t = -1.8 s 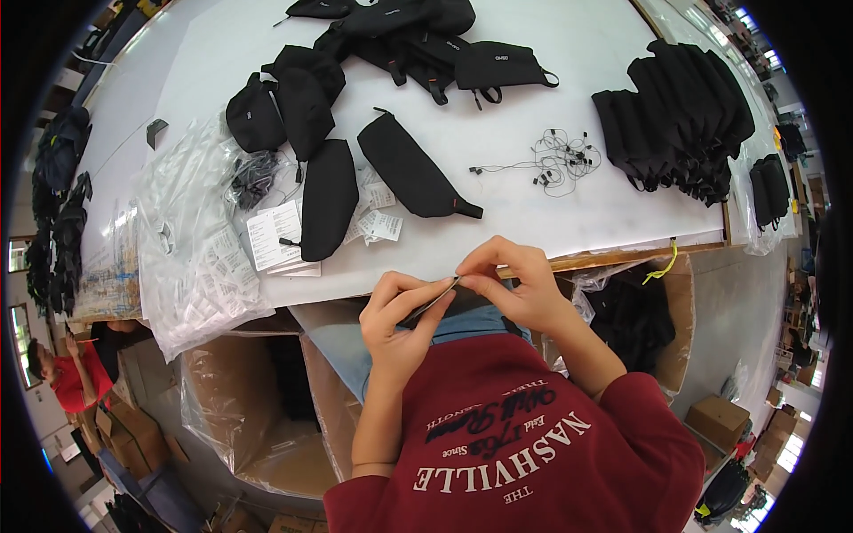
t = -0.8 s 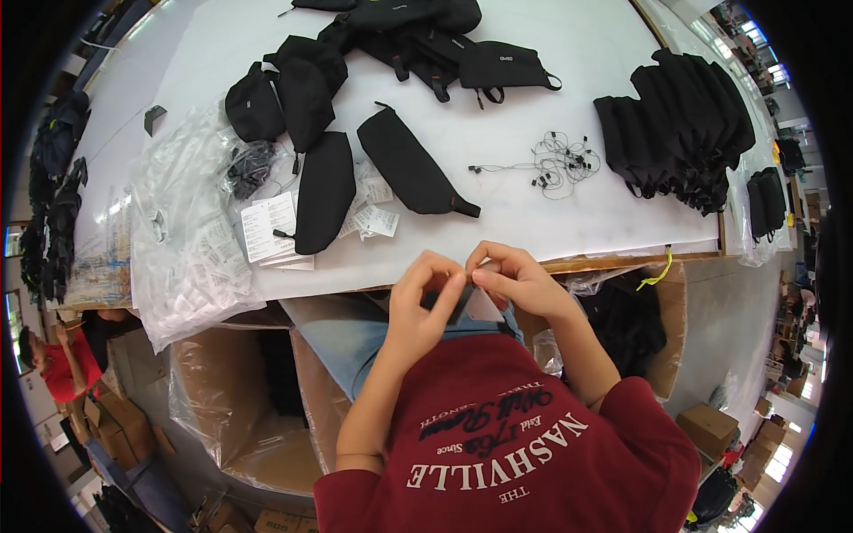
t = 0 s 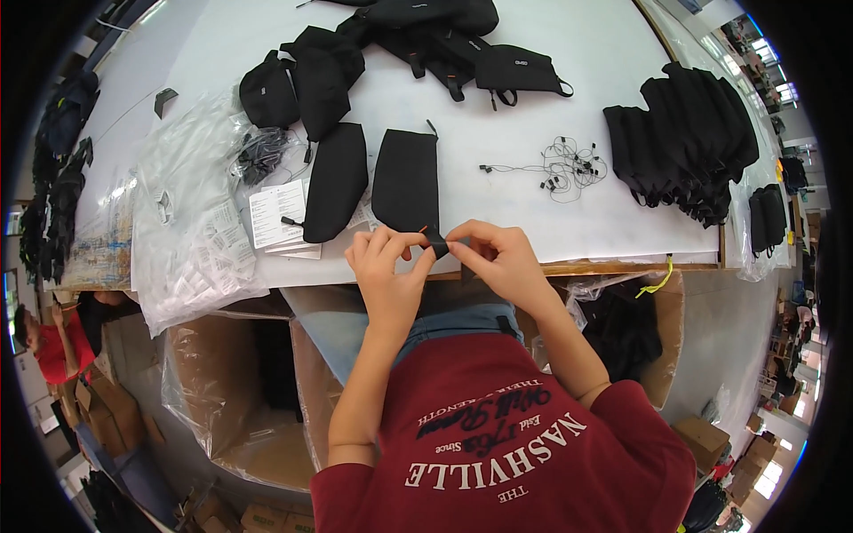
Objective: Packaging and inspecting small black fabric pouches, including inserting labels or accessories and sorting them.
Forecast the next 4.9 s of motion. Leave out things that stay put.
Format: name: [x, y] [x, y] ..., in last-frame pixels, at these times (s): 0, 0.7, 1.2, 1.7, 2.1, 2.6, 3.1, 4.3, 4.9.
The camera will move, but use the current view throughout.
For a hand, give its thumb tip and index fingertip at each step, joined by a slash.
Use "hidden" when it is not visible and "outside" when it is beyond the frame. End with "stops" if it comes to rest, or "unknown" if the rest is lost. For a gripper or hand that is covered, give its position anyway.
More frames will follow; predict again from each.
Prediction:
black fabric zip pouch: [407, 183] [398, 192] [403, 195] [403, 199] [434, 217] [442, 223] [438, 230] [453, 300] [437, 282]
dark hang tag with string: [472, 263] [438, 242] [440, 247] [446, 278] [490, 282] [507, 294] [518, 316] hidden hidden
left hand: [428, 254]/[421, 248] [407, 254]/[410, 252] [440, 271]/[437, 271] [447, 294]/[438, 288] [514, 325]/[510, 315] [530, 346]/[526, 337] [503, 315]/[502, 305] [430, 326]/[445, 309] [436, 317]/[441, 299]
right hand: [453, 250]/[453, 246] [469, 237]/[475, 231] [454, 257]/[453, 257] [450, 290]/[455, 291] [457, 232]/[446, 250] [465, 219]/[450, 229] [467, 240]/[473, 243] [469, 295]/[472, 288] [499, 276]/[472, 255]

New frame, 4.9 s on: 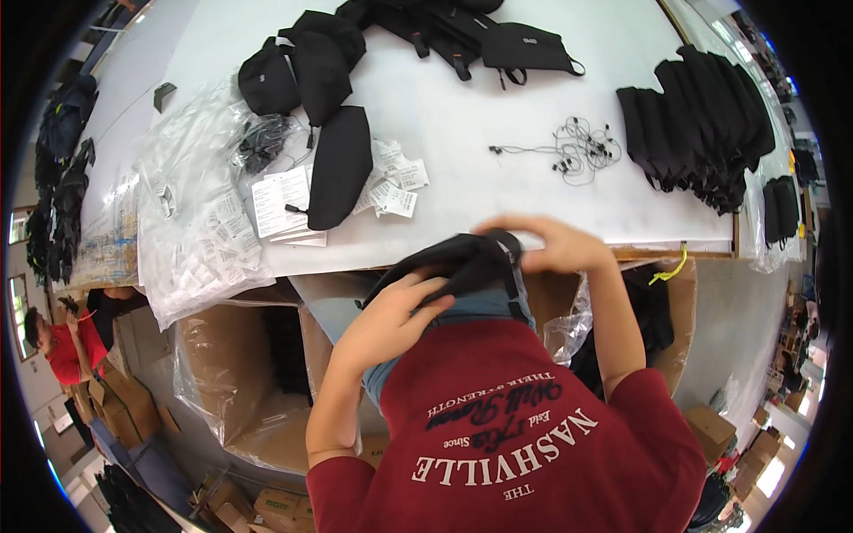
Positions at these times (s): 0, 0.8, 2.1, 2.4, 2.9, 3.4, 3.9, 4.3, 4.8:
black fabric zip pouch: [446, 270] [407, 318] [415, 350] [432, 347] [417, 324] [438, 304] [438, 309] [446, 279] [386, 224]
dark hang tag with string: hidden [488, 214] [486, 194] [483, 199] [484, 196] [427, 262] hidden hidden hidden
small white printed label: [397, 201] [397, 201] [397, 201] [397, 201] [397, 201] [397, 201] [397, 201] [416, 204] hidden
left hand: [446, 304]/[451, 286] [402, 322]/[393, 320] [407, 373]/[397, 349] [420, 367]/[409, 343] [400, 351]/[390, 327] [413, 322]/[410, 307] [422, 279]/[422, 261] [418, 212]/[417, 201] [399, 248]/[379, 212]
right hand: [511, 263]/[483, 240] [493, 233]/[485, 200] [496, 173]/[481, 195] [486, 181]/[489, 214] [495, 171]/[492, 200] [439, 264]/[454, 265] [463, 325]/[468, 310] [485, 300]/[487, 285] [446, 265]/[448, 245]

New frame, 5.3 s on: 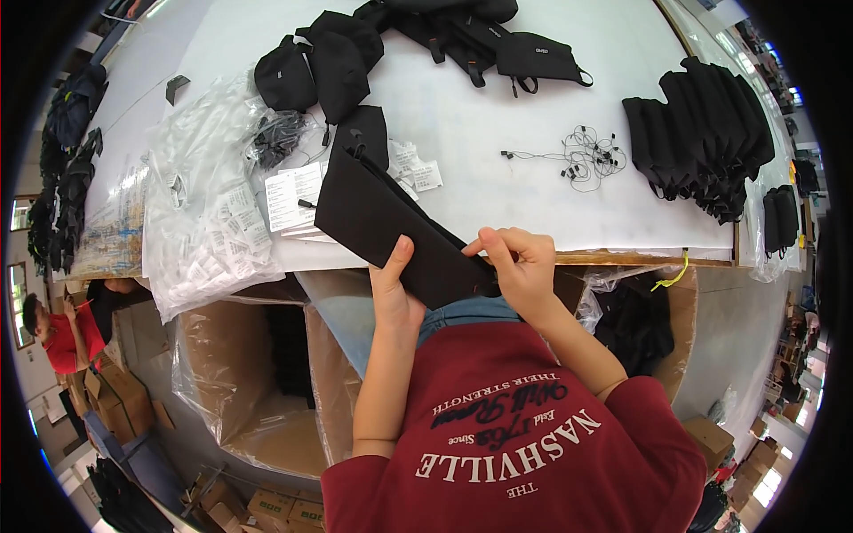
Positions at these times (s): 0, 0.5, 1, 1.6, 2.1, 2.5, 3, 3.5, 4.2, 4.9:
black fabric zip pouch: [397, 229] [439, 247] [441, 245] [397, 239] [384, 238] [382, 234] [380, 237] [385, 243] [413, 250] [399, 249]
left hand: [404, 239]/[396, 218] [445, 265]/[438, 230] [446, 248]/[447, 232] [382, 227]/[402, 232] [375, 226]/[396, 228] [374, 226]/[396, 240] [370, 232]/[393, 252] [375, 241]/[389, 239] [402, 249]/[419, 236] [384, 247]/[416, 262]
right hand: [482, 231]/[470, 247] [488, 202]/[458, 200] [480, 218]/[485, 211] [444, 301]/[450, 288] [448, 302]/[449, 292] [439, 292]/[441, 283] [441, 294]/[437, 288] [437, 286]/[439, 280] [446, 264]/[450, 256] [448, 327]/[451, 318]

